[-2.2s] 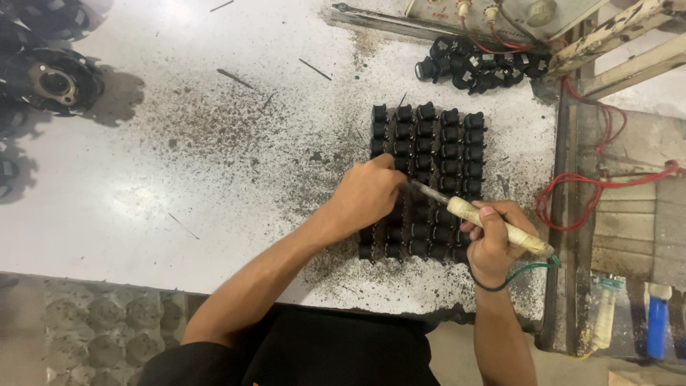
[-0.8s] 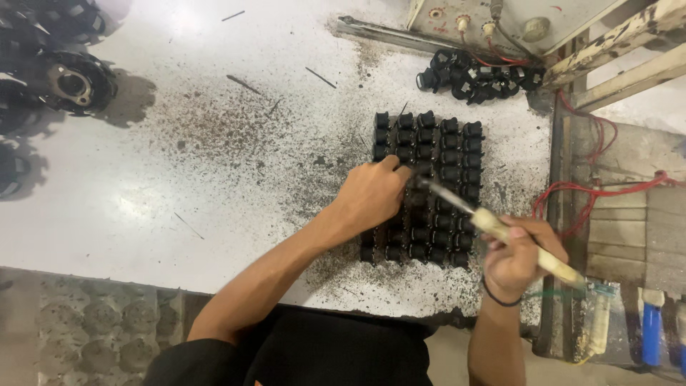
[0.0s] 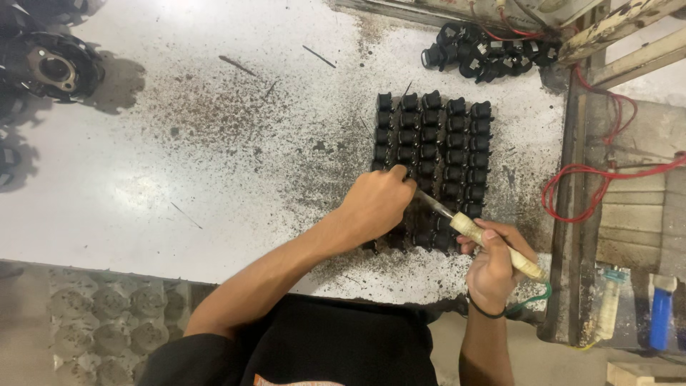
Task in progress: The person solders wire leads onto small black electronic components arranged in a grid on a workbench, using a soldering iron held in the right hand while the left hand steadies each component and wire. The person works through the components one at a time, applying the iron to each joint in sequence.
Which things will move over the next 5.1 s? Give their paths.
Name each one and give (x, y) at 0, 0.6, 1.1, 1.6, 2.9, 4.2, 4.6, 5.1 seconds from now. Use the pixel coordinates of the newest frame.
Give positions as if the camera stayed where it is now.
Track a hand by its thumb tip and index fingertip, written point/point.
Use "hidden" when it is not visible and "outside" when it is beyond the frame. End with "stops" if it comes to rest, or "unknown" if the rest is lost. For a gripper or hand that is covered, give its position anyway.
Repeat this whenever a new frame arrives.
cream-handled soldering iron: (477, 234) (473, 240) (461, 243) (492, 250) (464, 265) (462, 290) (463, 287) (451, 296)
left hand: (396, 198)/(399, 192) (391, 194)/(396, 191) (393, 191)/(395, 187) (391, 187)/(390, 180) (391, 210)/(397, 205) (385, 235)/(397, 222) (389, 242)/(395, 230) (383, 233)/(391, 225)
right hand: (492, 233)/(481, 225) (485, 241)/(475, 231) (478, 245)/(471, 234) (503, 254)/(497, 242) (476, 268)/(467, 257) (470, 298)/(466, 281) (476, 291)/(466, 278) (464, 298)/(458, 283)

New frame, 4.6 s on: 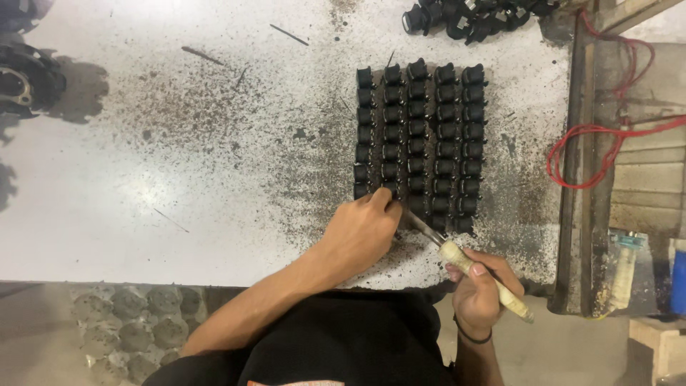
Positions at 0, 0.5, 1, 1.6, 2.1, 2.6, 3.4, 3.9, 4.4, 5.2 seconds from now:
cream-handled soldering iron: (466, 265) (454, 275) (447, 277) (458, 286) (453, 277) (463, 293) (460, 282) (455, 292) (435, 295) (446, 295)
left hand: (385, 226)/(390, 213) (377, 217)/(386, 208) (384, 212)/(386, 207) (379, 226)/(388, 210) (381, 219)/(389, 204) (375, 229)/(382, 215) (384, 241)/(390, 226) (383, 235)/(388, 224) (374, 231)/(381, 221) (391, 227)/(402, 216)
right hand: (480, 268)/(470, 255) (468, 277)/(460, 261) (450, 279)/(448, 269) (465, 291)/(461, 274) (459, 282)/(459, 268) (476, 297)/(471, 279) (477, 285)/(465, 273) (468, 295)/(461, 279) (441, 297)/(437, 286) (443, 292)/(448, 279)

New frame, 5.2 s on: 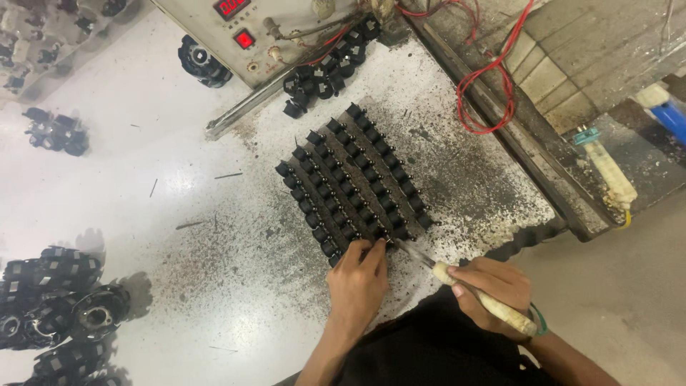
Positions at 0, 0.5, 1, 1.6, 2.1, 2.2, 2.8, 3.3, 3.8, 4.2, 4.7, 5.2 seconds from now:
cream-handled soldering iron: (460, 284) (463, 279) (476, 253) (476, 266) (474, 270) (480, 268) (470, 276) (472, 242) (472, 234) (471, 229) (473, 231) (481, 221)
left hand: (381, 254)/(382, 240) (384, 250)/(385, 239) (387, 254)/(388, 240) (387, 250)/(389, 238) (388, 248)/(390, 240) (390, 247)/(390, 238) (392, 244)/(390, 238) (366, 232)/(371, 211) (380, 231)/(385, 219) (378, 230)/(385, 221) (381, 230)/(385, 222) (381, 223)/(378, 223)
right hand: (456, 283)/(452, 269) (460, 272)/(455, 258) (476, 247)/(464, 240) (477, 260)/(467, 248) (472, 262)/(465, 250) (475, 263)/(467, 250) (469, 271)/(462, 265) (473, 241)/(462, 225) (474, 229)/(461, 221) (476, 224)/(462, 218) (476, 225)/(463, 218) (483, 217)/(470, 207)

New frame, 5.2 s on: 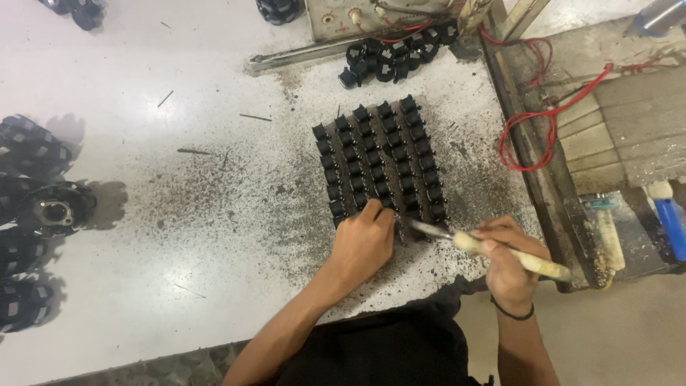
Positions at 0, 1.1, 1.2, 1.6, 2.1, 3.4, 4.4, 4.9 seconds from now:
cream-handled soldering iron: (486, 249) (462, 231) (462, 232) (466, 235) (462, 237) (456, 217) (456, 215) (468, 209)
left hand: (392, 220)/(388, 219) (380, 214)/(386, 203) (383, 216)/(386, 206) (381, 209)/(386, 204) (382, 207)/(384, 203) (378, 192)/(381, 191) (380, 189)/(380, 186) (379, 185)/(381, 182)
right hand: (489, 245)/(480, 233) (469, 228)/(462, 221) (468, 229)/(462, 222) (467, 232)/(462, 224) (464, 235)/(461, 225) (460, 213)/(454, 208) (460, 211)/(455, 206) (472, 207)/(467, 203)

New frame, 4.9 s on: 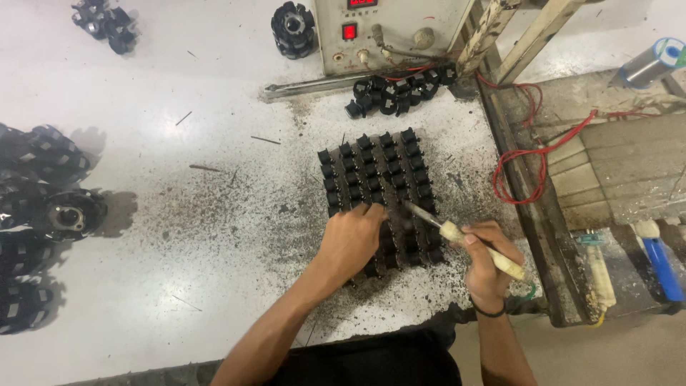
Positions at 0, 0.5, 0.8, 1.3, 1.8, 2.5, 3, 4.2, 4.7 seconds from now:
cream-handled soldering iron: (464, 239) (446, 230) (445, 227) (445, 223) (446, 226) (445, 227) (456, 222) (621, 264) (621, 264)
blue-handled soldering iron: (650, 238) (650, 238) (650, 238) (650, 238) (650, 238) (650, 238) (650, 238) (665, 243) (668, 340)
thin solder wire: (312, 330) (311, 323) (311, 326) (313, 328) (315, 321) (314, 325) (300, 326) hidden (458, 328)
left hand: (379, 211)/(381, 209) (367, 201)/(375, 191) (373, 202)/(376, 197) (376, 200)/(378, 198) (374, 204)/(378, 201) (376, 201)/(375, 200) (297, 167)/(313, 162) (287, 231)/(286, 227) (450, 325)/(456, 325)
right hand: (467, 237)/(463, 233) (448, 226)/(444, 219) (447, 224)/(442, 217) (451, 220)/(446, 214) (453, 222)/(448, 217) (450, 224)/(445, 218) (465, 217)/(460, 213) (648, 256)/(666, 255) (639, 362)/(666, 370)

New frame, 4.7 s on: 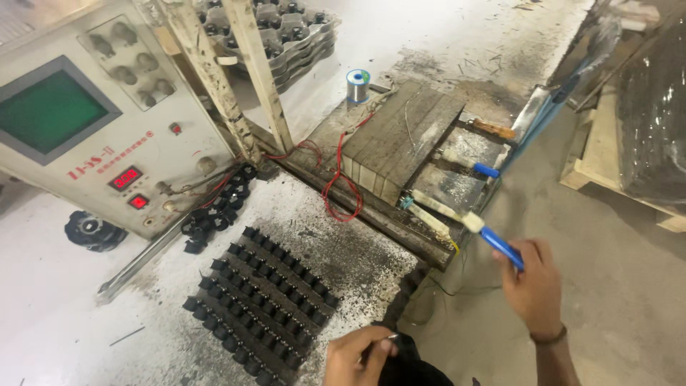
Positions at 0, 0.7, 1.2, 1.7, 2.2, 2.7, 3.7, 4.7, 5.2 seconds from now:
blue-handled soldering iron: (479, 228) (345, 261) (293, 223) (296, 231) (292, 235) (287, 240) (287, 237) (287, 238) (295, 241)
thin solder wire: (390, 338) (336, 291) (284, 278) outside (233, 384) outside (247, 379) (246, 382) outside
left hand: (384, 341)/(388, 337) (350, 281)/(350, 271) (278, 271)/(281, 258) (224, 277)/(218, 266) (220, 271)/(221, 262) (227, 272)/(229, 267) (227, 273)/(229, 269) (226, 272)/(227, 269) (234, 285)/(235, 276)
right hand: (491, 251)/(504, 243) (363, 338)/(356, 302) (312, 219)/(286, 211) (299, 231)/(289, 230) (296, 232)/(288, 231) (290, 237)/(283, 234) (290, 233)/(283, 233) (291, 234)/(283, 233) (297, 238)/(289, 237)

